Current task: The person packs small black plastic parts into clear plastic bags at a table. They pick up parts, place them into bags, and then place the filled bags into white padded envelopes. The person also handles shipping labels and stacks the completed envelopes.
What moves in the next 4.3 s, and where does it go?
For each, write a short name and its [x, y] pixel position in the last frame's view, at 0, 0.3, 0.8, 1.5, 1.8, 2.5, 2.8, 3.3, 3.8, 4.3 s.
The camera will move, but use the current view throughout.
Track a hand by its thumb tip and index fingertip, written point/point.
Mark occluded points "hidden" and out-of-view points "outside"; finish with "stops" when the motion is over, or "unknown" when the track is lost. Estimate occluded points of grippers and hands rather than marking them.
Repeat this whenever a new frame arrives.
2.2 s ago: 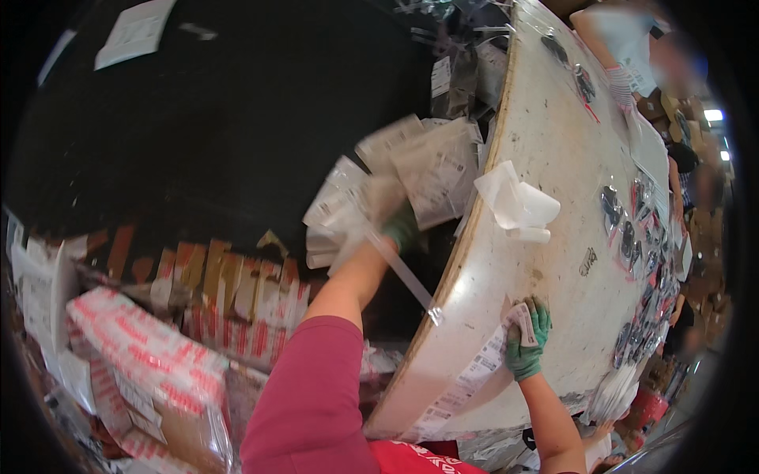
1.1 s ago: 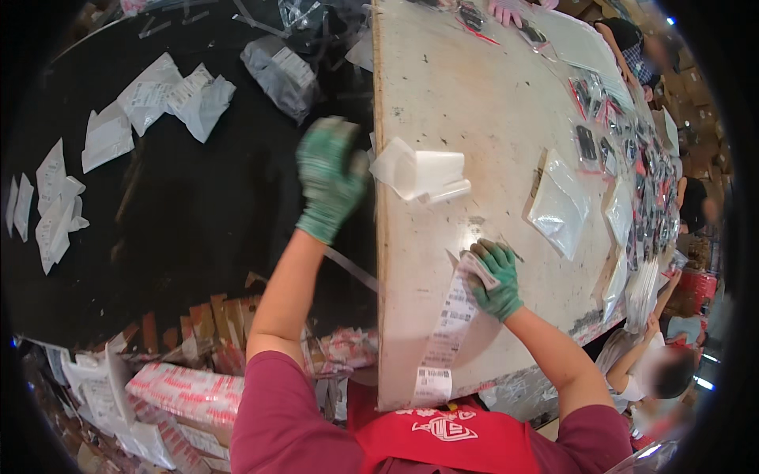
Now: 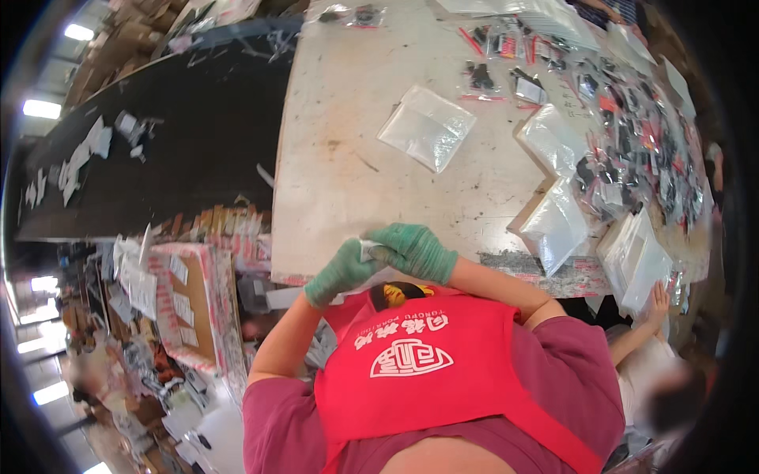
strip of shipping labels: [370, 251] [391, 259] [365, 268] [401, 218] [421, 218] [419, 239] [372, 204] [442, 179] [453, 198] [423, 181]
white padded envelope: [427, 128] [427, 128] [427, 128] [427, 128] [427, 128] [427, 128] [427, 128] [427, 128] [427, 128] [409, 134]
left hand: [390, 252]/[396, 244] [399, 268]/[402, 258] [369, 271]/[369, 261] [404, 252]/[409, 250] [426, 231]/[427, 231] [415, 244]/[420, 236] [373, 234]/[376, 228] [434, 156]/[441, 173] [432, 228]/[432, 219] [440, 151]/[441, 140]
right hand: [378, 258]/[372, 236] [398, 254]/[392, 242] [434, 145]/[430, 121] [419, 213]/[416, 197] [438, 238]/[438, 223] [448, 222]/[438, 211] [543, 153]/[546, 139] [451, 167]/[455, 131] [487, 185]/[474, 177] [540, 93]/[549, 73]

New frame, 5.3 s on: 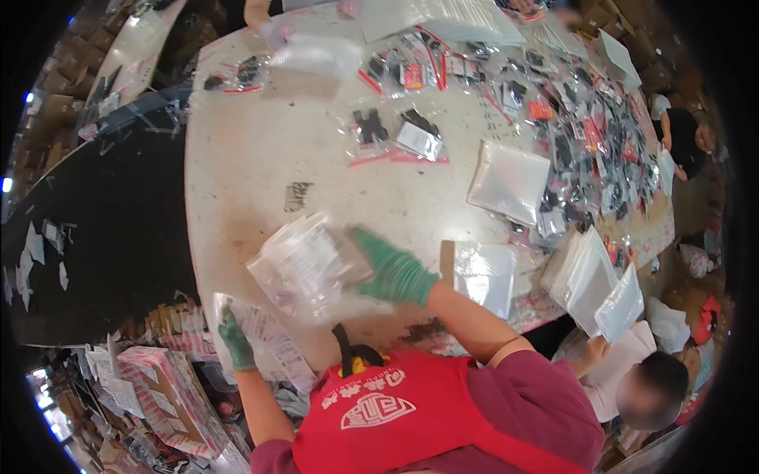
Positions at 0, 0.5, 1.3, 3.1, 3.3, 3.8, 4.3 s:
strip of shipping labels: [267, 341] [263, 316] [347, 310] [246, 356] [261, 372] [286, 356] [317, 367]
white padded envelope: [291, 284] [278, 274] [278, 274] hidden hidden hidden hidden
white padded envelope: [308, 263] [189, 260] [189, 260] [189, 260] [189, 260] [189, 260] hidden
white padded envelope: [484, 278] [484, 278] [311, 217] [237, 272] [245, 270] stops
white padded envelope: [510, 181] [510, 181] [423, 202] [324, 293] [324, 293] [324, 293] [385, 301]
clear bags of black parts: [395, 134] [342, 116] [320, 89] stops
left hand: [226, 307]/[232, 299] [284, 322]/[278, 310] [366, 255]/[356, 233] [249, 368]/[256, 358] [255, 380]/[275, 370] [291, 386]/[296, 377] [308, 359]/[333, 358]
right hand: [368, 245]/[376, 203] [353, 143]/[359, 111] [444, 229]/[446, 189] [234, 294]/[220, 264] [265, 350]/[254, 329] [320, 332]/[319, 319] [329, 345]/[324, 310]

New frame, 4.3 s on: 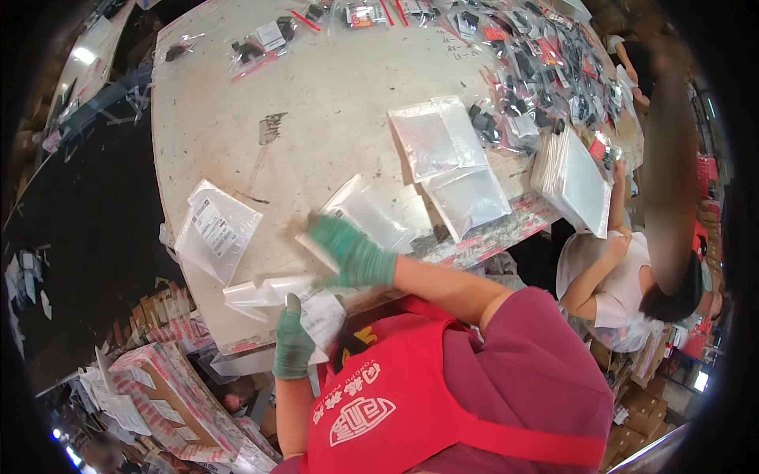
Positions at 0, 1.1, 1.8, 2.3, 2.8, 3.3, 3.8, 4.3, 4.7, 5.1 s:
strip of shipping labels: [311, 308] [368, 251] [266, 302] [366, 304] [364, 285] [334, 293] [260, 320] [283, 259] [277, 284] [281, 315]
white padded envelope: [368, 223] [145, 253] stops
white padded envelope: [436, 139] [432, 141] [171, 161] stops
white padded envelope: [467, 201] [467, 201] [467, 201] [467, 201] [467, 201] [436, 225] [205, 236] [158, 267] stops
white padded envelope: hidden hidden hidden [371, 51] [371, 51] [371, 51] [371, 51] [332, 79] [299, 128] [299, 128]
white padded envelope: hidden hidden hidden hidden hidden [446, 67] [446, 67] [434, 96] [383, 151] [383, 151]
left hand: [298, 298]/[326, 295] [383, 295]/[382, 280] [246, 285]/[258, 271] [382, 322]/[387, 309] [353, 312]/[351, 301] [340, 319]/[343, 308] [290, 333]/[281, 302] [298, 246]/[301, 236] [291, 283]/[299, 271] [317, 336]/[317, 322]
right hand: [318, 281]/[305, 244] [465, 147]/[462, 133] [306, 258]/[283, 216] [387, 304]/[377, 289] [429, 267]/[418, 265] [435, 226]/[457, 195] [298, 172]/[309, 127] [361, 90]/[374, 70] [291, 254]/[271, 221] [311, 306]/[312, 306]

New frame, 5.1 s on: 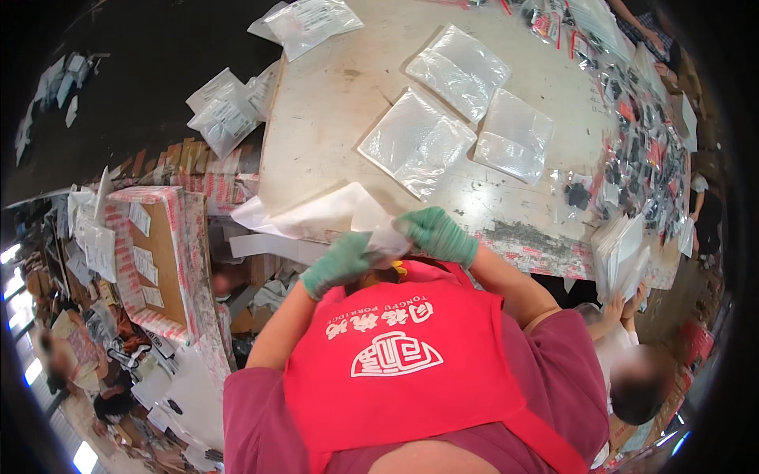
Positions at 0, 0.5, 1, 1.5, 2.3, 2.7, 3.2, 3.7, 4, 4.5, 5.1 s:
strip of shipping labels: [356, 219] [348, 214] [389, 181] [367, 180] [438, 175] [437, 211] [407, 202] [418, 224] [469, 258] [509, 269] [493, 220]
white padded envelope: [515, 136] [515, 136] [515, 136] [515, 136] [515, 136] [515, 136] [530, 171] [520, 187] stops
left hand: [374, 257]/[379, 244] [350, 230]/[353, 228] [403, 236]/[405, 225] [366, 198]/[367, 195] [450, 201]/[453, 189] [422, 245]/[427, 230] [412, 231]/[415, 221] [434, 217]/[437, 214] [455, 284]/[458, 276] [498, 280]/[499, 274] [495, 237]/[494, 227]
right hand: [404, 225]/[397, 226] [399, 170]/[407, 128] [416, 210]/[407, 188] [445, 88]/[459, 54] [488, 211]/[508, 175] [486, 210]/[472, 209] [497, 156]/[515, 131] [487, 192]/[503, 172] [488, 249]/[499, 228] [533, 283]/[538, 264] [562, 252]/[577, 240]

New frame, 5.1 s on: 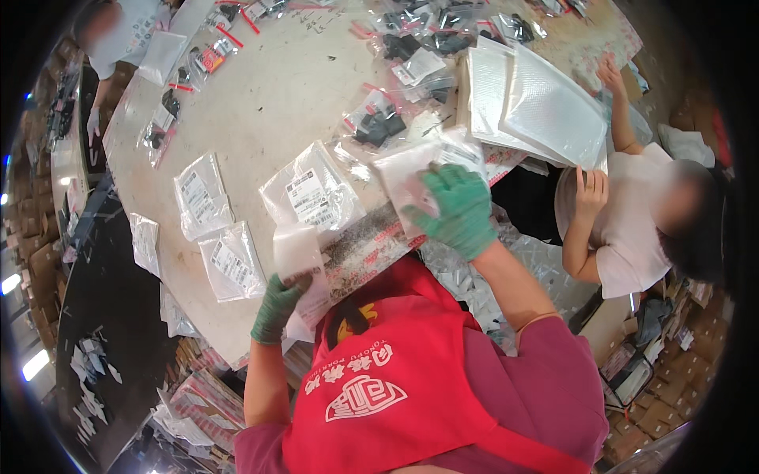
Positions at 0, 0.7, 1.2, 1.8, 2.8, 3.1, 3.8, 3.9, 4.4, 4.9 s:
strip of shipping labels: [301, 267] [241, 297] [203, 328] [265, 307] [281, 330] [267, 329] [280, 332] [287, 335] [236, 300] [240, 283]
white padded envelope: [232, 262] [196, 307] [176, 337] stops
white padded envelope: [203, 196] [219, 267] [175, 314] [175, 314] hidden hidden hidden hidden hidden hidden
white padded envelope: [427, 178] [308, 247] hidden hidden hidden hidden hidden hidden hidden hidden
white padded envelope: hidden [276, 140] [276, 140] [257, 147] [202, 273] [196, 280] stops
white padded envelope: hidden hidden hidden [358, 192] [404, 186] [341, 229] [286, 253] stops
white padded envelope: hidden hidden hidden hidden hidden [200, 207] [200, 207] [200, 207] [230, 189] [239, 184]
left hand: [314, 278]/[315, 265] [245, 294]/[233, 283] [210, 334]/[217, 321] [280, 334]/[286, 325] [296, 338]/[295, 330] [275, 332]/[279, 323] [301, 345]/[298, 331] [293, 348]/[291, 334] [223, 281]/[242, 275] [260, 298]/[261, 287]
right hand: [412, 204]/[423, 169] [319, 270]/[308, 255] [195, 315]/[191, 303] [275, 165]/[265, 154] [384, 198]/[377, 161] [306, 267]/[298, 238] [272, 311]/[280, 306] [253, 250]/[254, 245] [237, 215]/[219, 181] [242, 265]/[227, 258]

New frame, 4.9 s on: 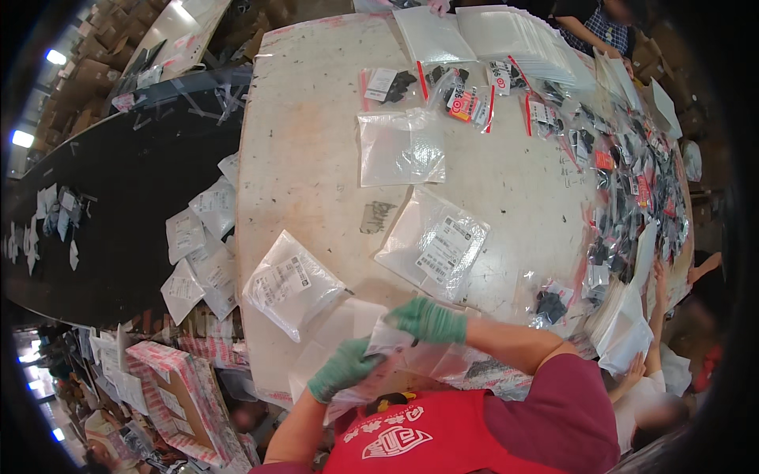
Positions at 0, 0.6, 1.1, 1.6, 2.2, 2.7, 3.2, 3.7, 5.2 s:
strip of shipping labels: [368, 338] [345, 342] [359, 344] [343, 390] [284, 350] [303, 364] [288, 367] [261, 399] [346, 375]
white padded envelope: [292, 284] [292, 284] [292, 284] [292, 284] [238, 235] hidden hidden hidden hidden
white padded envelope: [439, 350] [439, 350] [439, 350] [436, 339] [244, 283] hidden hidden hidden hidden
white padded envelope: [433, 243] [433, 243] [433, 243] [433, 243] [433, 243] [433, 243] [248, 299] [157, 335] hidden
white padded envelope: [402, 148] [395, 147] [398, 159] [398, 159] [398, 159] [310, 132] [217, 165] stops
left hand: [375, 361]/[378, 349] [336, 354]/[339, 347] [375, 399]/[380, 385] [340, 405]/[344, 397] [283, 328]/[284, 318] [326, 385]/[325, 375] [276, 344]/[278, 337] [273, 423]/[277, 410] [362, 407]/[369, 397]
right hand: [398, 331]/[382, 312] [386, 165]/[394, 131] [384, 376]/[382, 357] [422, 378]/[435, 352] [317, 287]/[323, 249] [311, 215]/[318, 178] [293, 307]/[302, 266] [256, 376]/[245, 357] [377, 380]/[370, 359]

